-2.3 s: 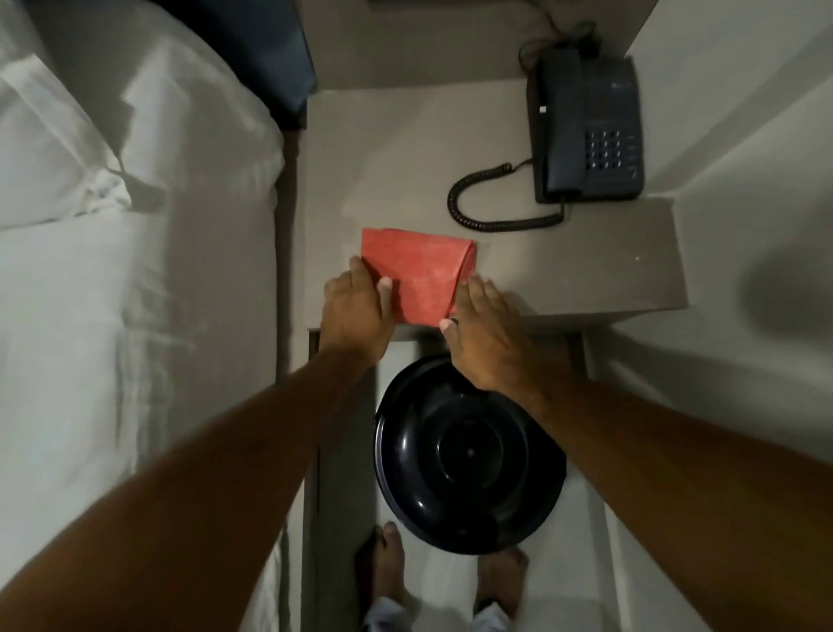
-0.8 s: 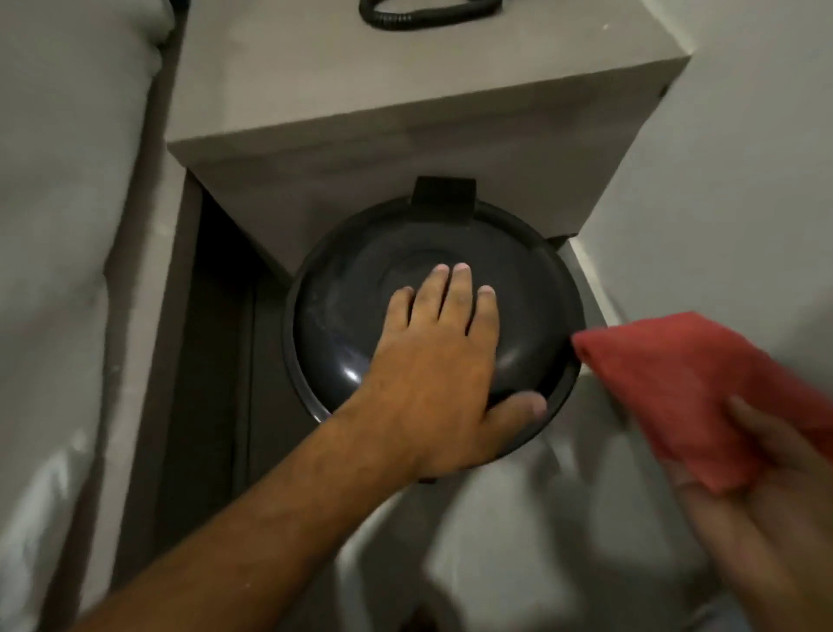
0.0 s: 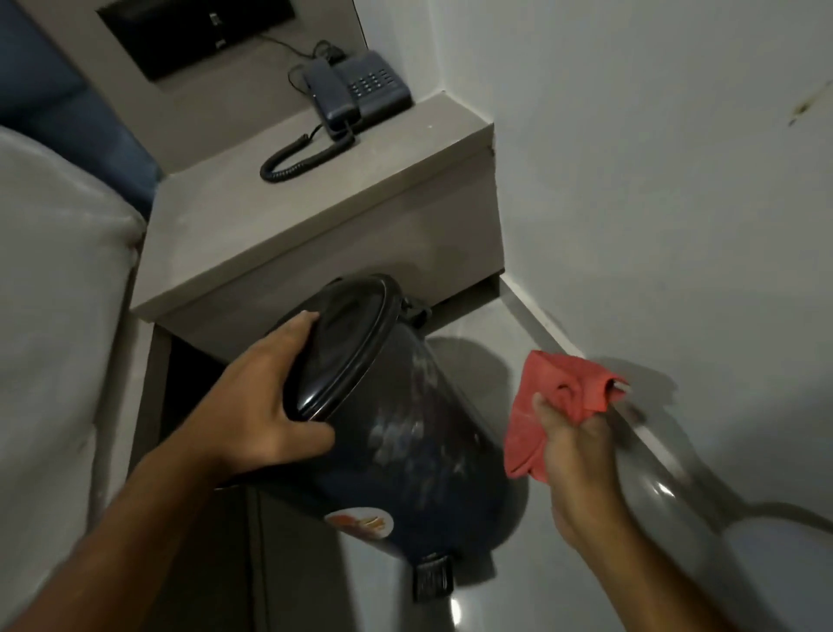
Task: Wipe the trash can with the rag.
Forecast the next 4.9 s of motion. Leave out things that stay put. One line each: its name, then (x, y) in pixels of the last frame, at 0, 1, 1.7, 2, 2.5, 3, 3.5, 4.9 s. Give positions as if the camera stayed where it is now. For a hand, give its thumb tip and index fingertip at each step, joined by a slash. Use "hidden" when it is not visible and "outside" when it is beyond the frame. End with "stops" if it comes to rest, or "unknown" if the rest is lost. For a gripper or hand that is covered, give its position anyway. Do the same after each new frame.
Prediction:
red rag: (553, 407) (475, 400) (367, 445) (481, 370) (490, 408) (496, 394) (539, 398) (458, 397)
black pedal trash can: (391, 430) (369, 436) (384, 424) (353, 431) (348, 428) (364, 389) (377, 381) (398, 379)
left hand: (340, 431)/(326, 308) (355, 408)/(333, 299) (352, 377)/(329, 327) (319, 404)/(308, 330) (321, 370)/(305, 343) (475, 382)/(382, 292) (308, 485)/(335, 346) (368, 412)/(335, 344)
right hand: (530, 396)/(539, 372) (441, 401)/(442, 392) (289, 458)/(365, 383) (463, 370)/(451, 400) (459, 404)/(465, 423) (486, 382)/(461, 382) (552, 365)/(531, 369) (396, 442)/(439, 367)

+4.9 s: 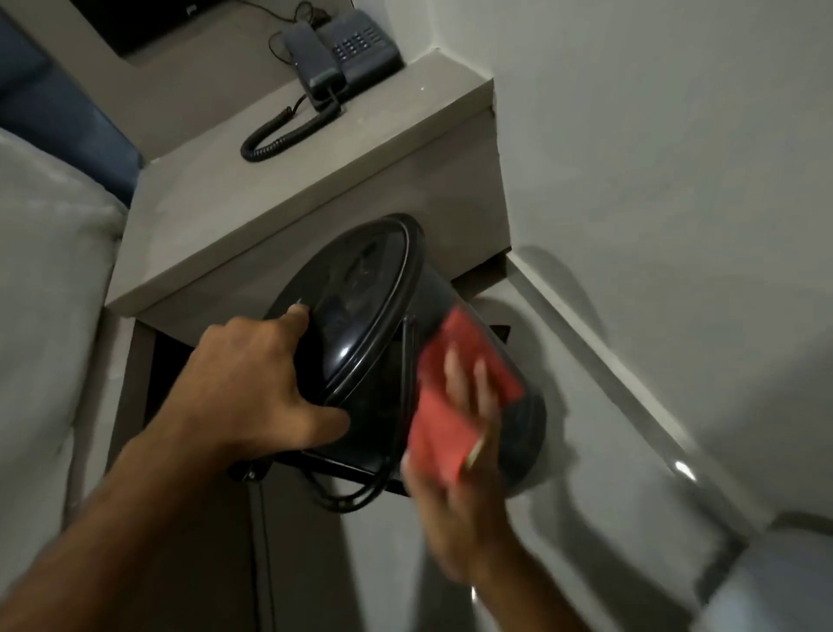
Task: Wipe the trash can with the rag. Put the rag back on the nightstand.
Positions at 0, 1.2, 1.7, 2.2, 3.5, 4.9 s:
red rag: (456, 391) (510, 422) (425, 348) (405, 340) (510, 367) outside
black pedal trash can: (391, 371) (403, 387) (401, 388) (401, 391) (332, 390) outside
left hand: (351, 412)/(317, 335) (297, 428)/(279, 386) (286, 455)/(284, 403) (287, 454)/(273, 402) (321, 511)/(295, 423) outside
right hand: (388, 443)/(434, 357) (444, 462)/(465, 395) (382, 405)/(390, 330) (347, 390)/(347, 333) (522, 317)/(488, 319) outside

